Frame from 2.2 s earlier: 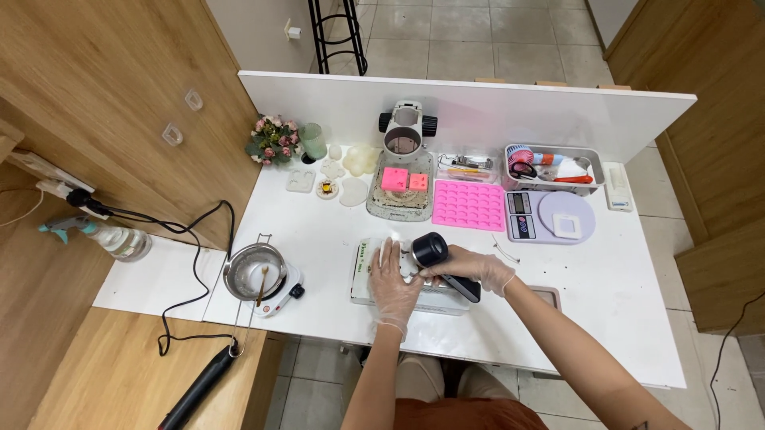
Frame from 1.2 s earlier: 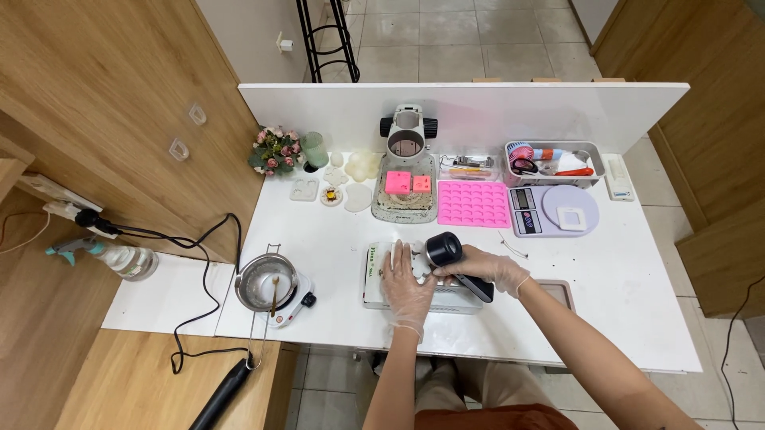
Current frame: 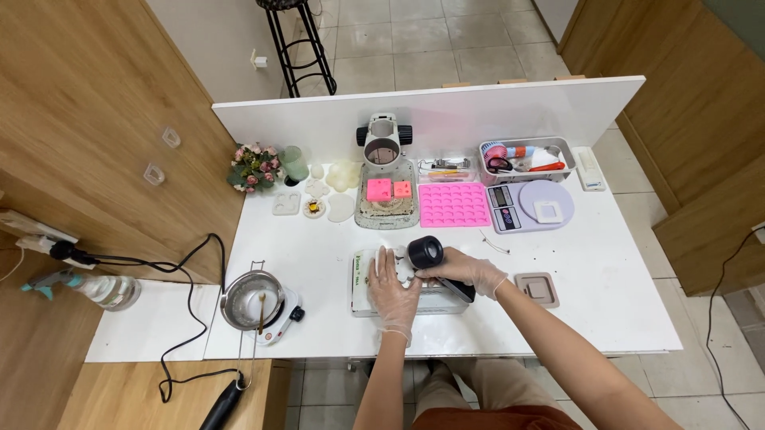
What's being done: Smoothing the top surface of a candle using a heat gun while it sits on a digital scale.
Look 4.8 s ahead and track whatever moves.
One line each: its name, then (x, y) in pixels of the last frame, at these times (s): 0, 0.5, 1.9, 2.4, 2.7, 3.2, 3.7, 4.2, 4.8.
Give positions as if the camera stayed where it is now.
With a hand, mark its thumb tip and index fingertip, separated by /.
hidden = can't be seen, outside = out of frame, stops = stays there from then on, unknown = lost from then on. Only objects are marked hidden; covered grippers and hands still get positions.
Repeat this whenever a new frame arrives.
left hand: (420, 277)/(390, 249) (423, 277)/(393, 250) (419, 272)/(404, 237) stops

